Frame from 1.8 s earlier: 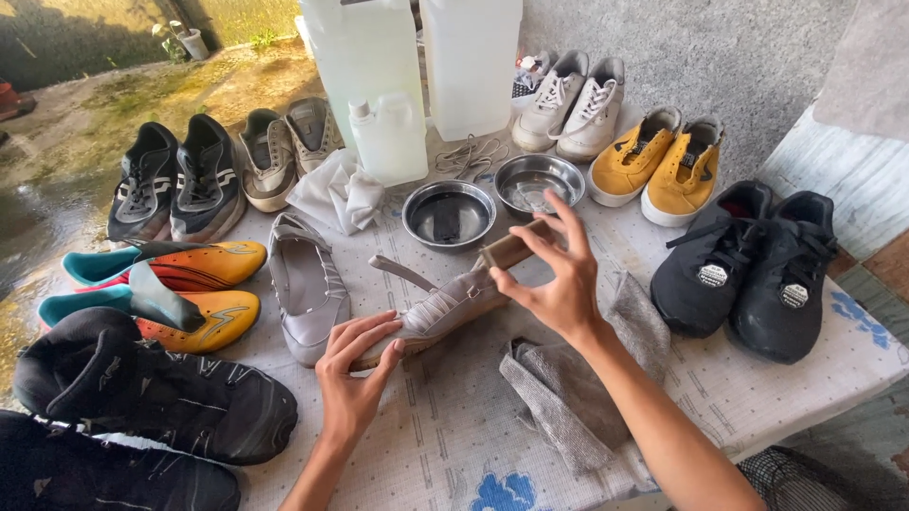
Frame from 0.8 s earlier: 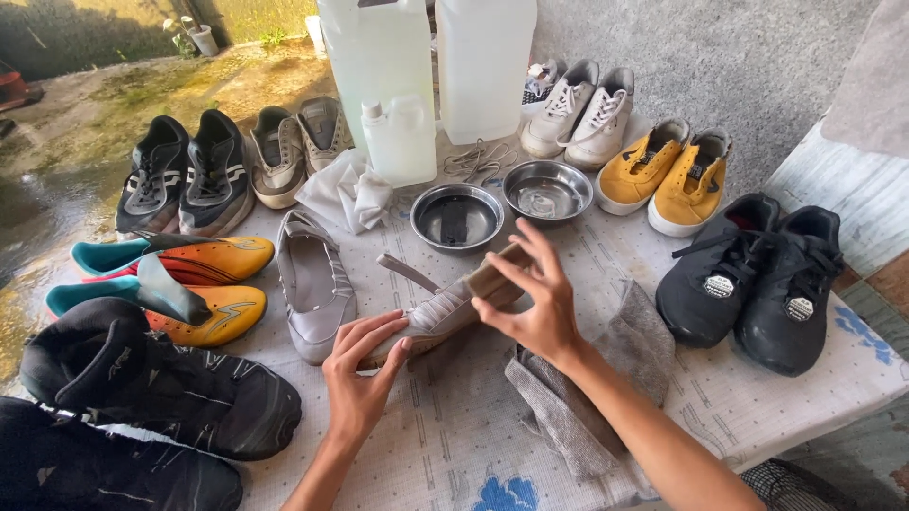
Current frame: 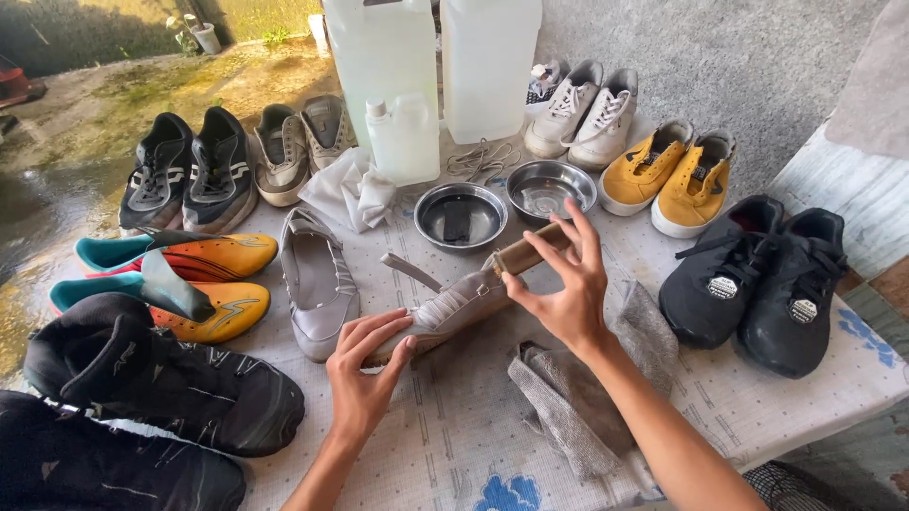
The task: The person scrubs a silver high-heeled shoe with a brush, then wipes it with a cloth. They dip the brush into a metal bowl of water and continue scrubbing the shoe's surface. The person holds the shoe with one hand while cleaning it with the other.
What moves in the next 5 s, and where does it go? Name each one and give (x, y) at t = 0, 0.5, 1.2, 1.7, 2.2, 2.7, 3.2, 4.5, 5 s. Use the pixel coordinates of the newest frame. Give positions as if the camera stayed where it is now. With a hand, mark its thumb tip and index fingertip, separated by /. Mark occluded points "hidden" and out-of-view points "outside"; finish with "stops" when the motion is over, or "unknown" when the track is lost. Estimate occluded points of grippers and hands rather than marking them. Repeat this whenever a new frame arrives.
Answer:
silver shoe with a loose strap: (456, 307) (455, 307) (454, 307) (450, 309) (453, 308) (454, 308) (454, 311) (459, 319) (461, 332)
wooden scrub brush: (528, 250) (513, 259) (517, 255) (497, 273) (518, 258) (533, 248) (508, 257) (575, 260) (581, 284)
left hand: (414, 340)/(412, 321) (417, 338)/(413, 321) (416, 338)/(414, 320) (417, 341)/(415, 322) (417, 339)/(415, 321) (418, 342)/(416, 324) (421, 343)/(418, 326) (447, 354)/(459, 280) (447, 343)/(450, 286)
right hand: (508, 274)/(523, 237) (494, 284)/(517, 238) (497, 281)/(516, 241) (482, 298)/(498, 252) (499, 285)/(514, 242) (511, 262)/(527, 230) (488, 284)/(502, 239) (597, 275)/(596, 265) (622, 327)/(635, 316)

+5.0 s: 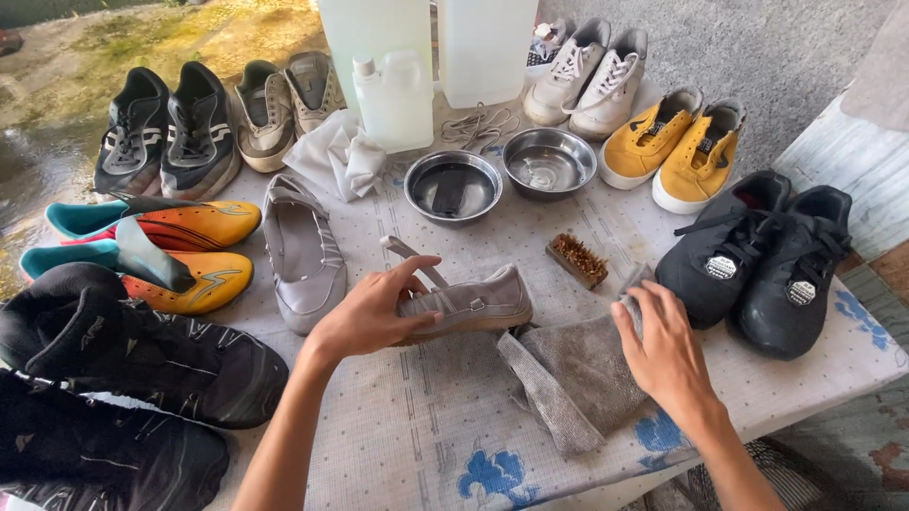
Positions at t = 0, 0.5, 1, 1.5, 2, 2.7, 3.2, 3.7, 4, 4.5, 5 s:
grey cleaning cloth: (579, 369) (590, 372) (550, 376) (537, 361) (523, 361) (516, 363) (517, 369) (524, 372) (505, 357) (514, 363) (504, 370)
left hand: (435, 318)/(439, 258) (433, 314)/(435, 257) (439, 320)/(444, 271) (440, 322)/(450, 277) (442, 308)/(450, 265) (441, 306)/(447, 259) stops
right hand: (615, 304)/(628, 292) (646, 355)/(687, 308) (571, 356)/(573, 332) (563, 280)/(572, 270) (534, 307)/(503, 271) (519, 300)/(496, 274) (527, 301)/(496, 274) (538, 311)/(507, 293) (492, 298)/(466, 287) (525, 296)/(505, 273) (507, 322)/(480, 321)

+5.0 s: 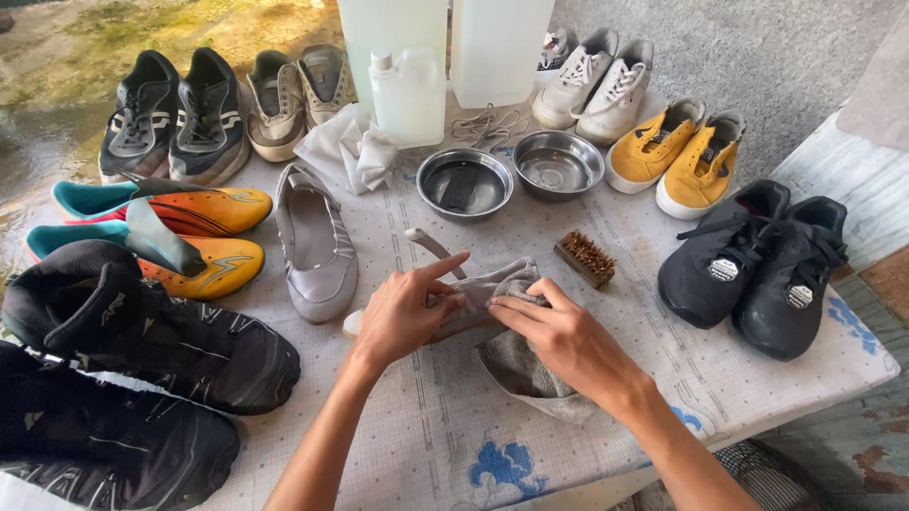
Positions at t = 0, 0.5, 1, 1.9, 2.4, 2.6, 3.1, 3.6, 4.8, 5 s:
grey cleaning cloth: (527, 361) (519, 363) (513, 368) (534, 378) (528, 375) (530, 368) (554, 367) (552, 365) (620, 358) (665, 373)
left hand: (458, 301)/(464, 251) (454, 295)/(461, 252) (454, 296)/(459, 249) (452, 298)/(454, 248) (454, 298)/(452, 248) (457, 299)/(456, 251) (453, 295)/(455, 246) (454, 296)/(456, 248) (443, 273)/(441, 237) (429, 249)/(431, 228)
right hand: (521, 318)/(494, 316) (501, 320)/(478, 310) (498, 318)/(466, 301) (533, 318)/(500, 311) (526, 324)/(498, 316) (524, 308)/(493, 288) (572, 304)/(540, 281) (567, 312)/(538, 284) (671, 301)/(651, 277) (662, 331)/(657, 322)

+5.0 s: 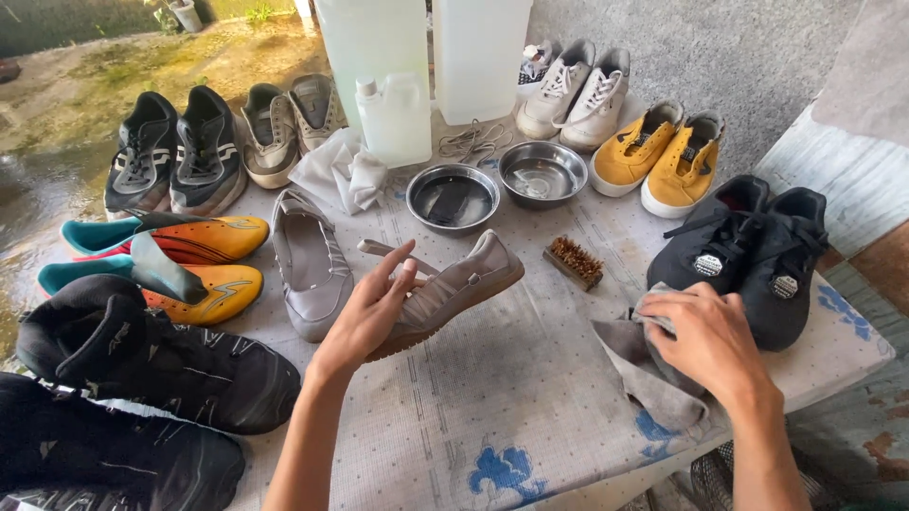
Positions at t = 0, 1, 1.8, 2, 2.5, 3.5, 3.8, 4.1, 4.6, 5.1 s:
wooden scrub brush: (572, 263) (577, 162) (531, 163) (534, 156) (537, 156) (545, 156) (545, 152) (539, 152) (545, 121) (585, 64)
grey cleaning cloth: (650, 366) (627, 348) stops
left hand: (413, 262)/(416, 242) (417, 337)/(391, 279) (411, 336)/(391, 281) (413, 336)/(391, 280) (407, 343)/(395, 282) (416, 354)/(402, 283) (400, 344)/(405, 300) (403, 342)/(404, 328) (404, 361)/(404, 326) (400, 349)/(399, 323)
right hand: (648, 326)/(644, 318) (575, 160)/(594, 122) (525, 171)/(526, 147) (531, 157)/(529, 139) (536, 157)/(532, 131) (549, 146)/(546, 148) (546, 155)/(551, 132) (546, 159)/(543, 133) (556, 129)/(551, 103) (595, 73)/(603, 35)

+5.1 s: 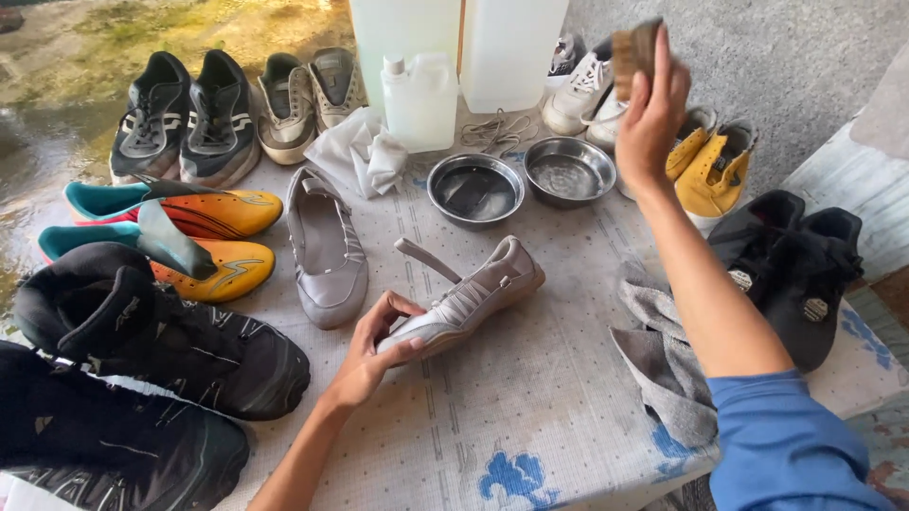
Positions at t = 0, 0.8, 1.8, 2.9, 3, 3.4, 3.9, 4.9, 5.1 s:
silver shoe with a loose strap: (466, 304) (468, 308) (468, 305) (485, 316) stops
wooden scrub brush: (636, 60) (576, 139) (575, 137) (586, 148) (582, 143) (579, 130) (576, 141) (581, 138) (608, 102)
left hand: (420, 344)/(418, 316) (425, 354)/(426, 323) (425, 351)/(425, 320) (444, 366)/(439, 314) (443, 368)/(440, 314) (443, 366)/(449, 320) (438, 358)/(447, 330) stops
right hand: (644, 70)/(659, 29) (585, 147)/(579, 124) (582, 143)/(577, 118) (576, 157)/(600, 126) (577, 151)/(593, 119) (581, 139)/(589, 105) (578, 153)/(582, 119) (582, 149)/(591, 115) (610, 107)/(630, 77)

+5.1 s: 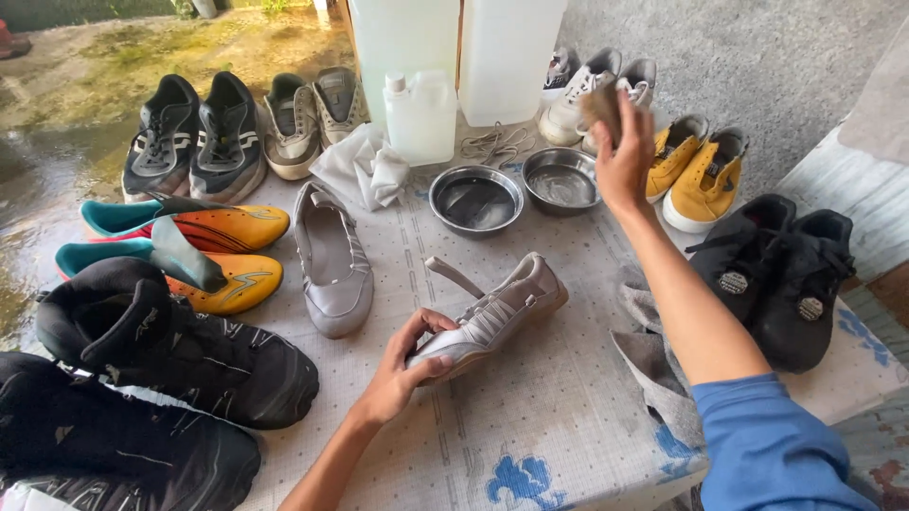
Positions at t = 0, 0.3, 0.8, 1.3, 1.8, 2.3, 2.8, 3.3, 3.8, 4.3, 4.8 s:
silver shoe with a loose strap: (489, 321) (489, 318) (488, 318) (479, 312) (477, 308) (477, 308) (475, 308) (468, 305) (462, 313) (465, 312) (470, 317)
wooden scrub brush: (601, 112) (596, 117) (592, 109) (588, 134) (577, 194) (629, 97) (591, 145) (536, 234) (481, 295) (470, 316) (490, 285)
left hand: (445, 359)/(452, 336) (444, 359)/(452, 334) (443, 359)/(449, 337) (447, 364)/(438, 327) (442, 356)/(431, 315) (445, 361)/(435, 317) (447, 360)/(437, 316) (454, 357)/(437, 318) (465, 367)/(437, 319) (468, 369)/(434, 315) (474, 372)/(433, 319)
right hand: (604, 117)/(621, 88) (597, 125)/(611, 91) (593, 117)/(600, 81) (592, 129)/(615, 96) (587, 174)/(591, 172) (595, 118)/(649, 70) (564, 157)/(589, 132) (538, 248)/(542, 202) (461, 340)/(469, 276) (448, 359)/(453, 300) (468, 309)/(478, 260)

